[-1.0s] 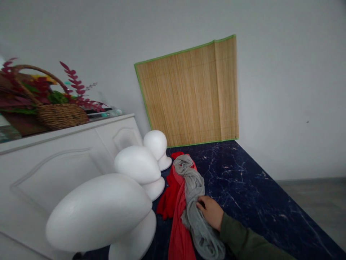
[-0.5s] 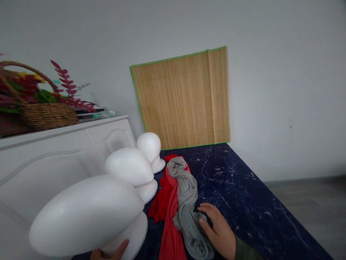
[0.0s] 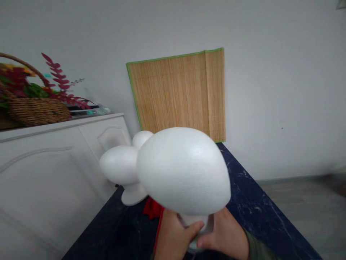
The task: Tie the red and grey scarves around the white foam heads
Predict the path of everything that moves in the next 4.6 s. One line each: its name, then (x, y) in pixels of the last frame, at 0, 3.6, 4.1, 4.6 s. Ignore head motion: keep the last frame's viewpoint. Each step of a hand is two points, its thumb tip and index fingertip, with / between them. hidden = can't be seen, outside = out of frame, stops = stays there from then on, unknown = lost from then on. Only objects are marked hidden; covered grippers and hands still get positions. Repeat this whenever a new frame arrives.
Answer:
white foam head: (185, 175) (225, 177) stops
grey scarf: hidden (207, 221) (225, 223) (223, 219)
left hand: (194, 224)/(185, 204) (198, 221)/(207, 219) unknown
right hand: (198, 239)/(200, 192) (250, 198)/(250, 185) (246, 227)/(241, 226) (233, 240)/(227, 220)

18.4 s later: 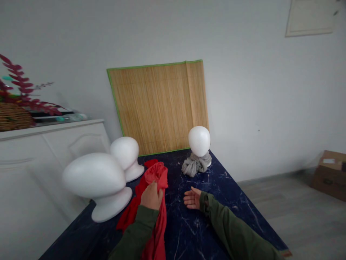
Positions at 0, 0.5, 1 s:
coral red scarf: (159, 194) (185, 199) (186, 193)
left hand: (160, 191)/(159, 185) (192, 224)/(190, 210) (183, 193)/(179, 183)

